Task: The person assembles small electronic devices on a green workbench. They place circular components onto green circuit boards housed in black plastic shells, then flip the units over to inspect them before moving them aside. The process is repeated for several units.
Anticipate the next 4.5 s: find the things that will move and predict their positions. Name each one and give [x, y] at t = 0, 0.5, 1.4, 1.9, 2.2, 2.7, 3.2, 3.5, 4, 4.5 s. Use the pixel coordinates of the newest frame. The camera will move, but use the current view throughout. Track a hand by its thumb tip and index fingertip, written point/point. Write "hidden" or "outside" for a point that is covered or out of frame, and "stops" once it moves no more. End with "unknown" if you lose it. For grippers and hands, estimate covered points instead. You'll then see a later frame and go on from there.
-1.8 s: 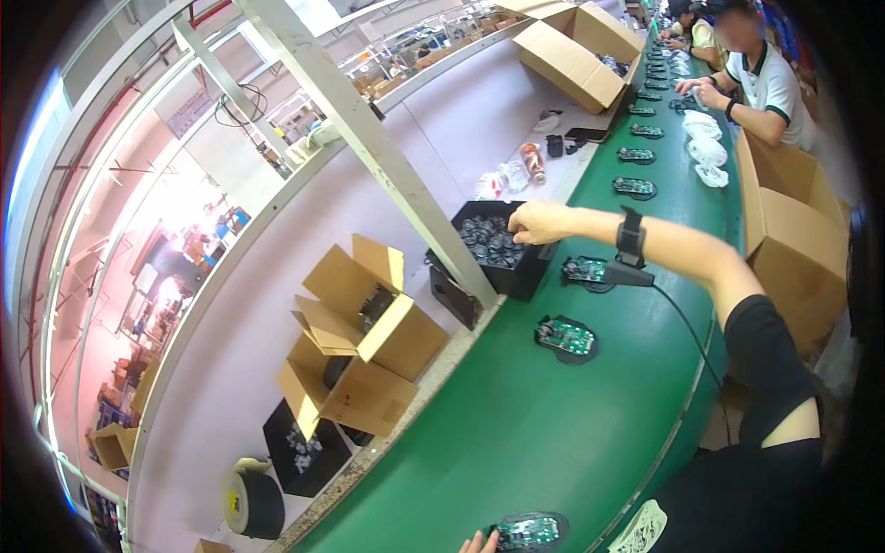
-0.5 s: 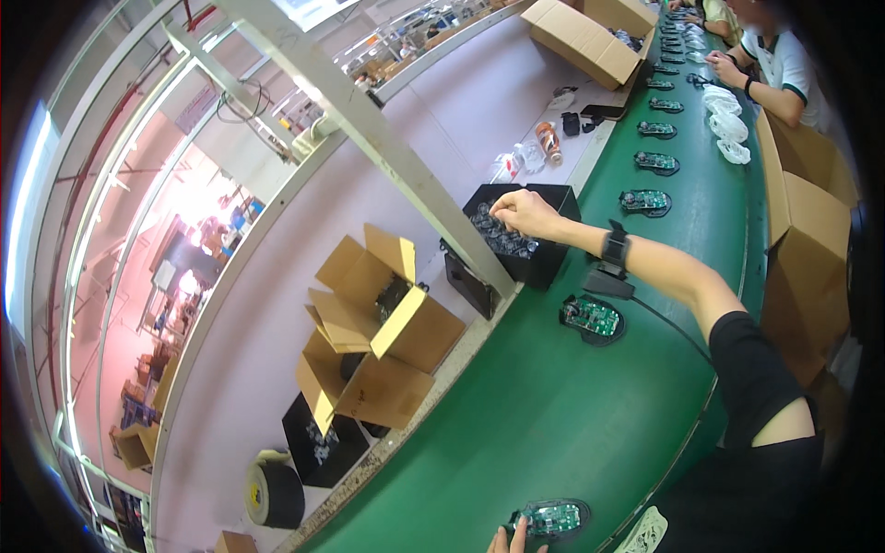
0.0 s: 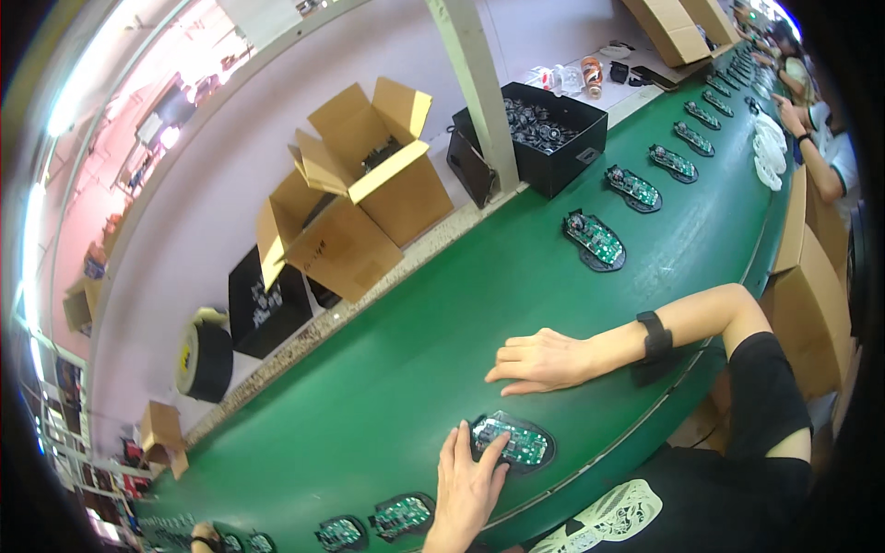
black mouse shell with green circuit board: [512, 441] [536, 431] [547, 420] [550, 418] [553, 415] [560, 413] [563, 411] [557, 403] [545, 406] [552, 403]
small round scroll wheel: hidden [522, 355] [528, 344] hidden hidden hidden hidden [537, 397] [524, 409] [530, 402]
left hand: [504, 467]/[507, 433] [528, 468]/[539, 427] [533, 460]/[549, 425] [540, 448]/[551, 419] [541, 444]/[557, 414] [546, 442]/[558, 409] [548, 431]/[562, 403] [539, 441]/[559, 409] [523, 451]/[553, 413] [520, 458]/[528, 403]
right hand: [510, 399]/[491, 377] [541, 367]/[513, 341] [541, 361]/[530, 337] [550, 418]/[532, 400] [559, 408]/[536, 395] [562, 401]/[540, 387] [569, 397]/[544, 384] [585, 395]/[566, 382] [583, 419]/[579, 410] [614, 418]/[591, 411]

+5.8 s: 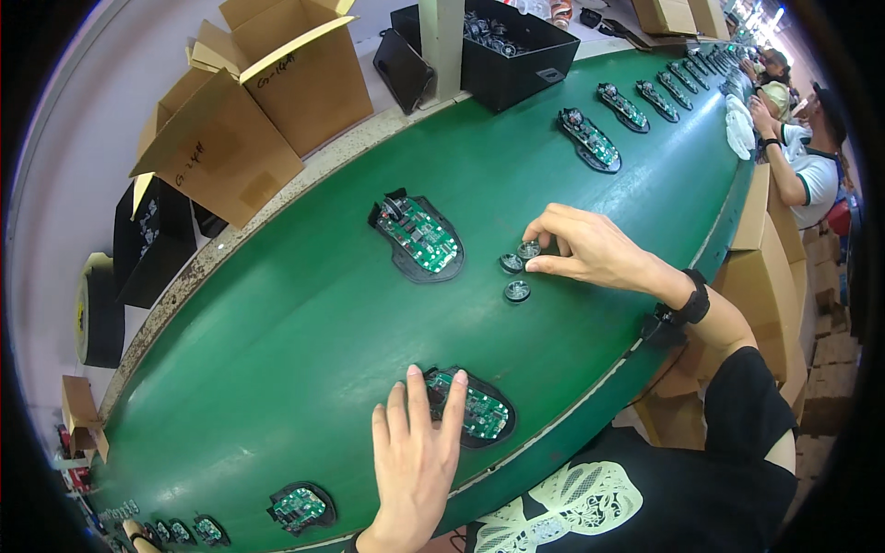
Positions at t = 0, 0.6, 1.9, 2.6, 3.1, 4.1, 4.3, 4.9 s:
black mouse shell with green circuit board: [467, 405] [469, 394] [477, 393] [469, 375] [484, 375] [491, 378] [494, 377] [506, 361]
small round scroll wheel: [528, 250] [472, 369] hidden hidden [456, 359] [467, 387] [469, 387] [478, 371]
left hand: [428, 427]/[458, 376] [444, 442]/[467, 401] [447, 423]/[472, 386] [446, 414]/[466, 386] [455, 408]/[479, 378] [453, 429]/[496, 390] [457, 430]/[500, 391] [469, 415]/[514, 371]
right hand: [532, 269]/[537, 241] [495, 380]/[464, 357] [471, 370]/[463, 358] [476, 379]/[450, 356] [511, 374]/[481, 350] [531, 385]/[534, 377] [535, 382]/[536, 375] [557, 378]/[539, 366]

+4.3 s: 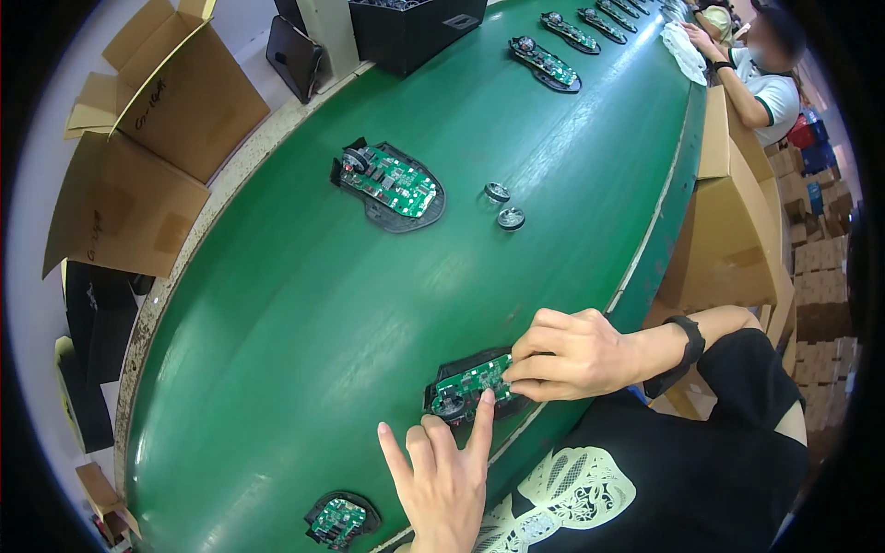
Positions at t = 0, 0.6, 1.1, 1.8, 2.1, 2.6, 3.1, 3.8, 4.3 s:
black mouse shell with green circuit board: [474, 386] [485, 367] [461, 364] [352, 235] stops
black mouse shell with green circuit board: [342, 520] [342, 520] [342, 520] [348, 455] [422, 393] [423, 388] [445, 391] stops
small round scroll wheel: [451, 406] [457, 388] [425, 383] [316, 220] stops
small round scroll wheel: [496, 192] [496, 192] [496, 192] [496, 192] [509, 175] [425, 325] hidden hidden hidden
left hand: [450, 445]/[484, 394] [458, 427]/[494, 372] [364, 489]/[317, 438] [349, 487]/[325, 450] [392, 429]/[417, 379] [409, 452]/[415, 404] [423, 445]/[432, 407] [424, 437]/[434, 402] [424, 430]/[437, 396]
right hand: [521, 378]/[521, 372] [543, 366]/[522, 360] [537, 359]/[498, 364] [496, 157]/[506, 138] [503, 180]/[518, 160] [454, 311]/[444, 283] [426, 426]/[409, 405] [414, 413]/[390, 395] [443, 395]/[392, 381]

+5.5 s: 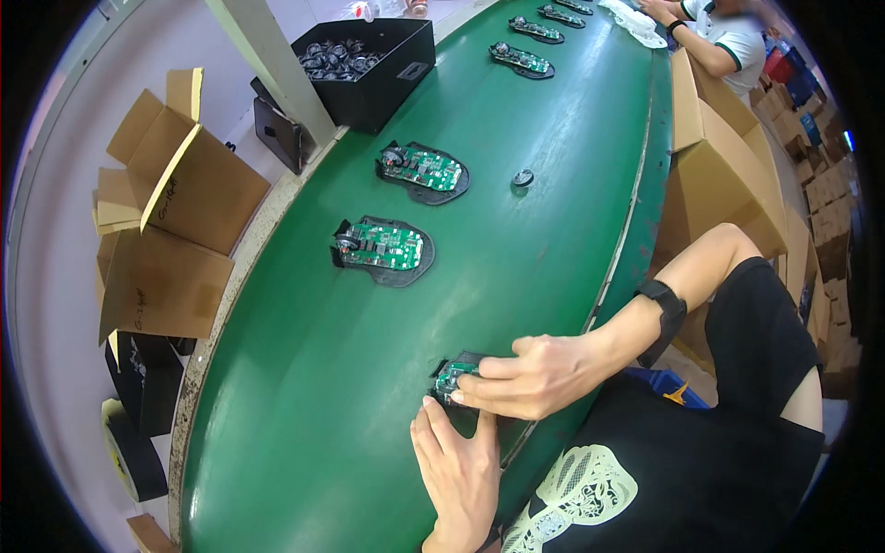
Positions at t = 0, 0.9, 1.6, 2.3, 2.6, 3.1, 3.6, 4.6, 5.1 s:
black mouse shell with green circuit board: [477, 383] [485, 377] [474, 385] [450, 394] [457, 390] [439, 445] [448, 456] [401, 455] [323, 391]
small round scroll wheel: hidden [458, 374] [454, 387] hidden hidden hidden hidden [384, 479] [297, 388]
small round scroll wheel: [523, 178] [523, 178] [523, 178] [523, 178] [523, 178] [523, 178] [523, 178] [523, 178] [531, 162]
left hand: [477, 432]/[478, 403] [477, 419]/[487, 382] [473, 426]/[476, 392] [465, 428]/[440, 384] [477, 420]/[454, 373] [453, 442]/[441, 428] [457, 452]/[446, 442] [429, 450]/[395, 426] [325, 381]/[297, 353]
right hand: [493, 397]/[458, 385] [502, 369]/[464, 365] [494, 366]/[453, 365] [502, 383]/[486, 371] [498, 385]/[480, 356] [472, 429]/[457, 425] [469, 449]/[458, 441] [434, 438]/[424, 419] [493, 208]/[489, 178]

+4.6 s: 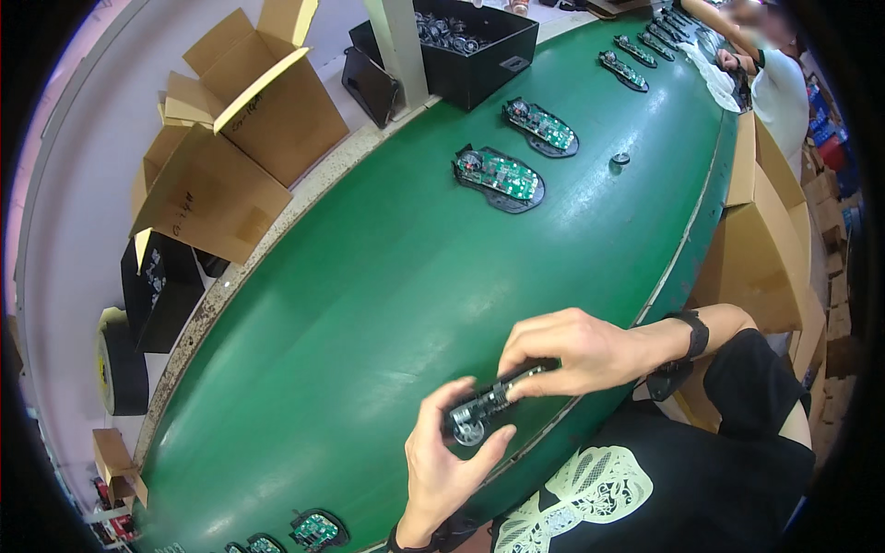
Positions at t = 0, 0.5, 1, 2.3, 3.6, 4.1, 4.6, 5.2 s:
black mouse shell with green circuit board: [495, 400] [397, 314] [381, 278] stops
black mouse shell with green circuit board: [318, 529] [318, 529] [318, 529] [461, 427] [466, 392] [468, 381] stops
small round scroll wheel: [469, 430] [361, 308] [352, 263] stops
small round scroll wheel: [619, 159] [619, 155] [618, 152] [488, 358] hidden hidden hidden hidden
left hand: [497, 419]/[465, 382] [382, 323]/[353, 289] [333, 365]/[274, 334] [474, 428]/[402, 368] [465, 419]/[473, 381] [463, 416]/[477, 379] [457, 413]/[470, 379] [462, 421]/[474, 381]
right hand: [517, 397]/[507, 373] [595, 173]/[598, 143] [625, 160]/[620, 138] [502, 366]/[486, 350] [484, 377]/[440, 369] [484, 370]/[453, 356] [486, 379]/[459, 359] [492, 377]/[456, 362]

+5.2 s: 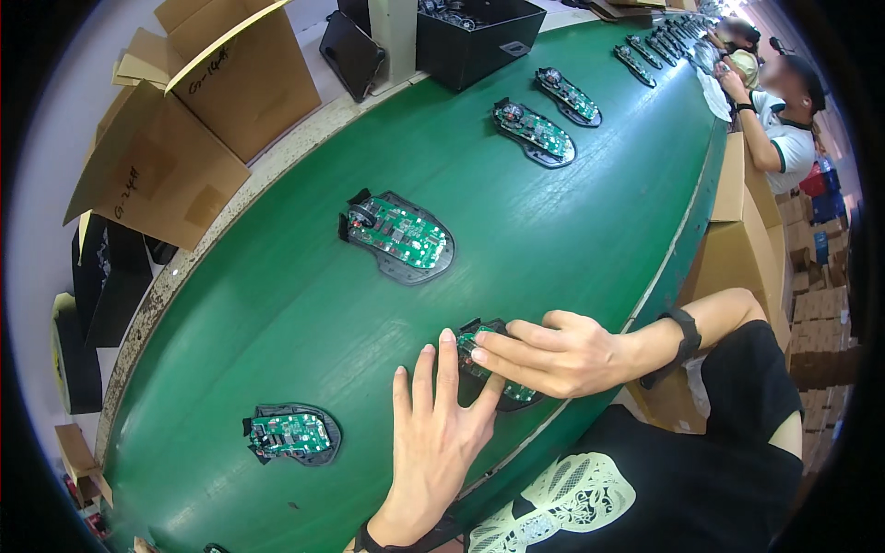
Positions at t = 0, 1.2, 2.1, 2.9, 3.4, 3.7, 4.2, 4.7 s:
black mouse shell with green circuit board: [501, 365] [479, 376] [494, 361] [377, 300] [371, 268] stops
black mouse shell with green circuit board: [292, 433] [292, 433] [292, 433] [319, 403] [343, 396] [342, 387] [364, 384] [372, 388]
small round scroll wheel: hidden [454, 389] [465, 375] [348, 282] [345, 244] stops
left hand: [476, 412]/[495, 368] [471, 431]/[487, 388] [466, 415]/[496, 369] [350, 449]/[311, 401] [362, 444]/[344, 405] [363, 435]/[346, 399] [381, 429]/[371, 395] [387, 429]/[378, 397]
right hand: [517, 365]/[482, 349] [526, 368]/[532, 372] [547, 370]/[522, 357] [434, 348]/[398, 325] [582, 352]/[572, 339] [716, 300]/[733, 297] [460, 33]/[461, 28] [421, 87]/[411, 65]

